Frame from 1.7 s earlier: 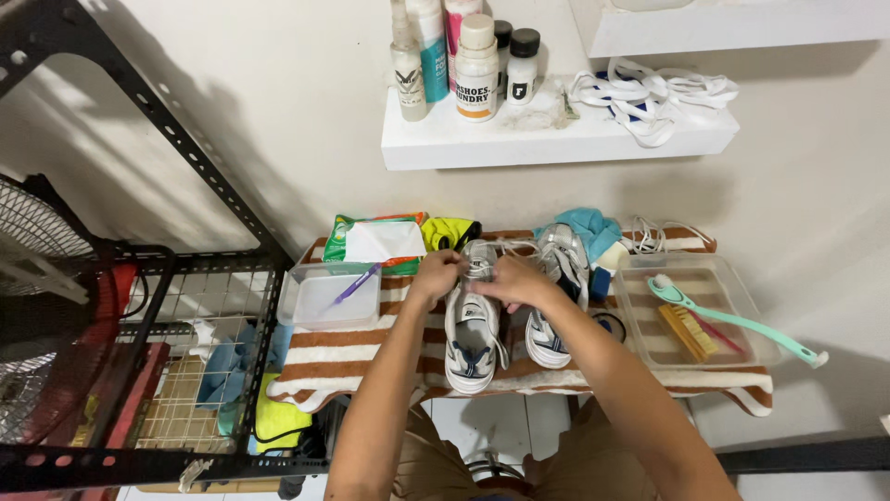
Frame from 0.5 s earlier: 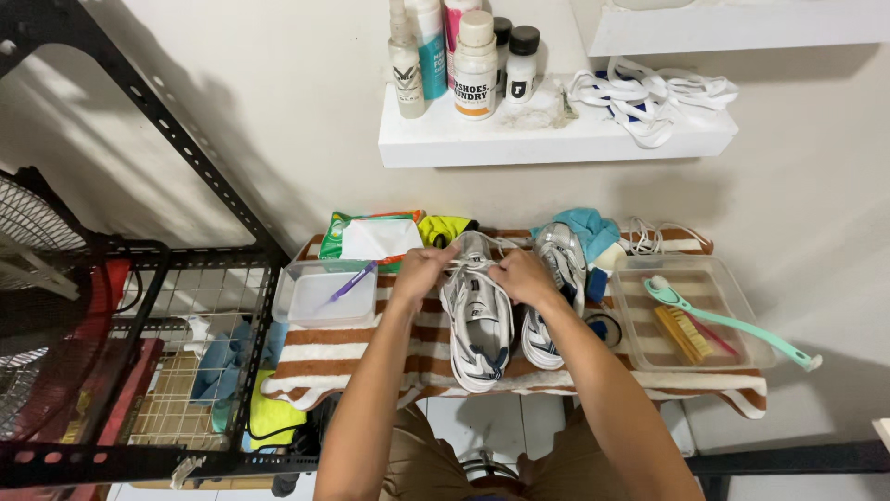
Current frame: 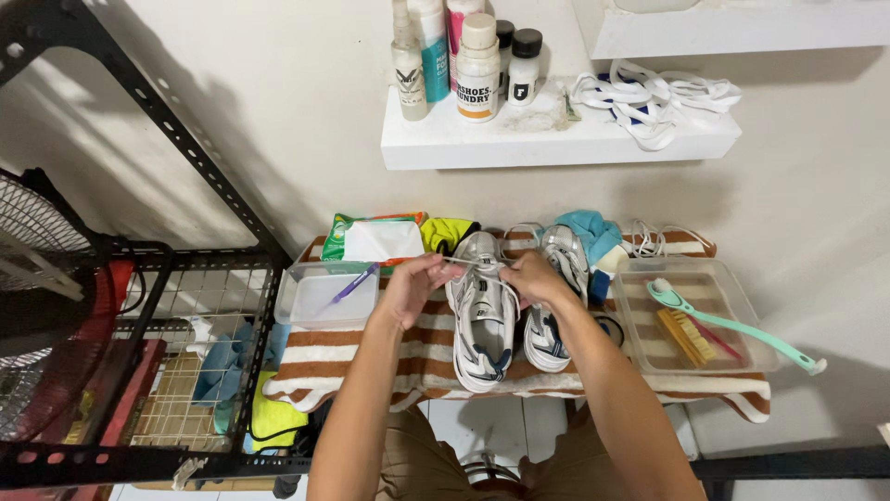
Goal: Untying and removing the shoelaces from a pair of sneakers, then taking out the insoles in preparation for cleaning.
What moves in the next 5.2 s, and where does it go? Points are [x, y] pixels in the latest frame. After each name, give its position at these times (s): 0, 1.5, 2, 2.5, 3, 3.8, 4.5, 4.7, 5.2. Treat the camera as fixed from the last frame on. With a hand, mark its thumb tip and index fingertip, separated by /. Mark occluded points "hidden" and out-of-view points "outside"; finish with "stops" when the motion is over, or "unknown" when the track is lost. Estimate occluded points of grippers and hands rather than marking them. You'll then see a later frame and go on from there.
white shoelace: [474, 267] [438, 272] [460, 270] [480, 268] [475, 263] [469, 265] [482, 277] [492, 308] [491, 323]
left hand: [443, 253]/[436, 267] [369, 259]/[349, 298] [432, 264]/[428, 244] [458, 272]/[457, 269] [453, 267]/[453, 266] [453, 238]/[462, 259] [491, 304]/[481, 309] [514, 349]/[483, 349] [479, 277]/[471, 261]
right hand: [504, 272]/[509, 283] [500, 280]/[506, 284] [492, 277]/[506, 289] [491, 275]/[506, 265] [493, 281]/[497, 278] [492, 270]/[496, 274] [500, 278]/[509, 289] [499, 269]/[512, 290] [486, 274]/[487, 273]

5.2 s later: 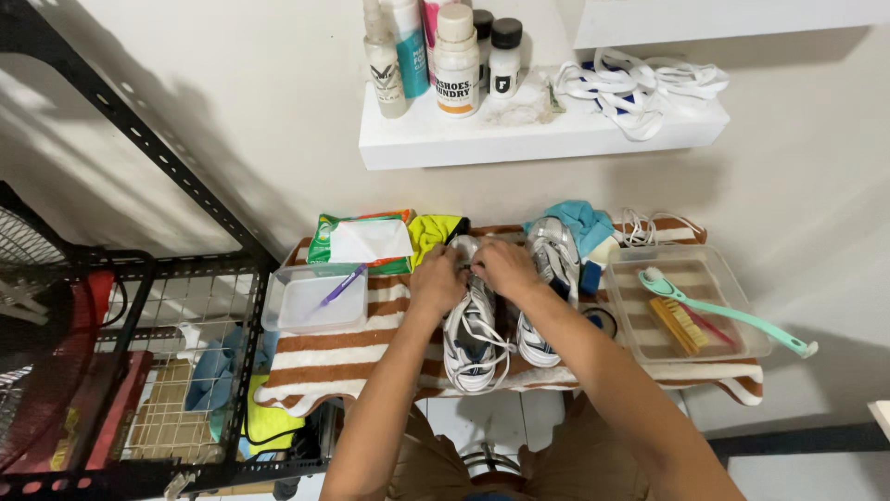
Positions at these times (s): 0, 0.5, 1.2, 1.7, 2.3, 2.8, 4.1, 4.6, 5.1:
white shoelace: [481, 320] [475, 330] [476, 326] [476, 326] [477, 274] [484, 271] [495, 256] [485, 282] [497, 268]
right hand: [474, 270]/[475, 269] [473, 262]/[481, 269] [470, 258]/[477, 267] [473, 264]/[477, 268] [503, 229]/[487, 233] [516, 225]/[517, 216] [558, 203]/[550, 206] [485, 267]/[486, 266] [535, 221]/[537, 217]

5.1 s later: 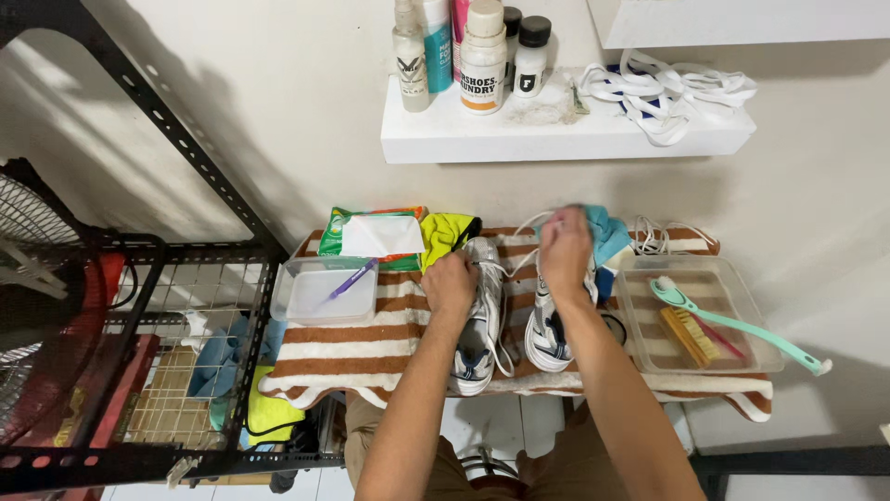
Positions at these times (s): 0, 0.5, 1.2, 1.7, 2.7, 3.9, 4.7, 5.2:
white and silver sneaker with navy trim: [477, 317] [473, 316] [481, 301] [485, 293] [487, 296] [481, 302] [479, 285] [489, 305]
white shoelace: [509, 270] [486, 295] [438, 240] [459, 246] [482, 245] [469, 263] [472, 271] [483, 264]
left hand: [467, 267]/[466, 266] [463, 262]/[461, 263] [283, 194]/[291, 189] [401, 221]/[407, 219] [467, 243]/[474, 254] [446, 221]/[452, 242] [522, 290]/[510, 300] [501, 260]/[506, 269]
right hand: [550, 225]/[552, 221] [478, 283]/[509, 292] [498, 278]/[515, 280] [498, 257]/[510, 253] [500, 243]/[505, 244] [478, 266]/[461, 251] [491, 235]/[484, 242] [499, 258]/[473, 246]

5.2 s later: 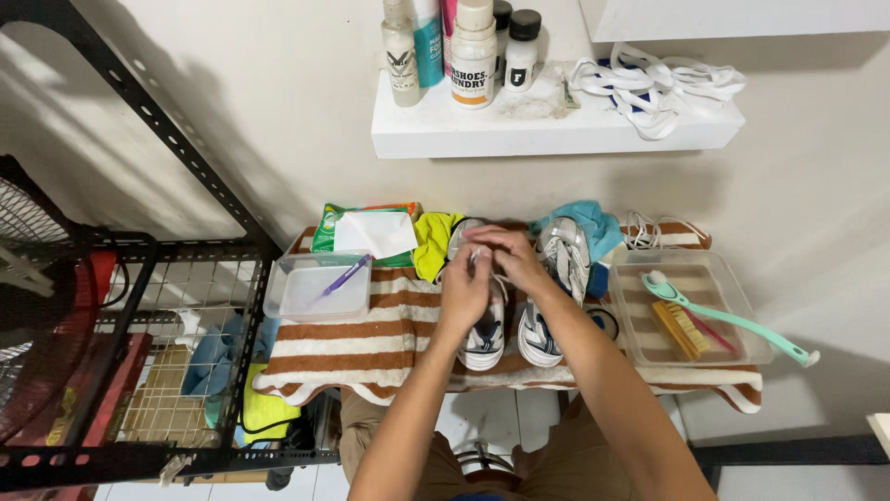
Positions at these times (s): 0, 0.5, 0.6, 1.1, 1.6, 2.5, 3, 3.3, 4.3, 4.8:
white and silver sneaker with navy trim: [483, 301] [477, 296] [478, 296] [478, 297] [472, 283] [471, 279] [467, 292] stops
white and silver sneaker with navy trim: [553, 288] [553, 288] [553, 288] [553, 288] [553, 288] [553, 288] [550, 295] [543, 311] stops
white shoelace: [476, 260] [483, 259] [485, 259] [499, 261] [536, 247] [647, 232] stops
left hand: [494, 256]/[499, 265] [496, 215]/[504, 219] [498, 217]/[508, 218] [510, 228]/[509, 231] [496, 274]/[495, 262] [501, 281]/[490, 300] [497, 345]/[490, 321] [489, 354]/[493, 267] [527, 321]/[485, 269] [512, 323]/[501, 286]
right hand: [492, 254]/[466, 242] [468, 262]/[474, 256] [477, 253]/[477, 248] [475, 250]/[474, 251] [559, 187]/[543, 198] [601, 221]/[593, 227] [567, 283]/[556, 258] [558, 270]/[557, 266] [535, 329]/[536, 326] [538, 326]/[529, 320]

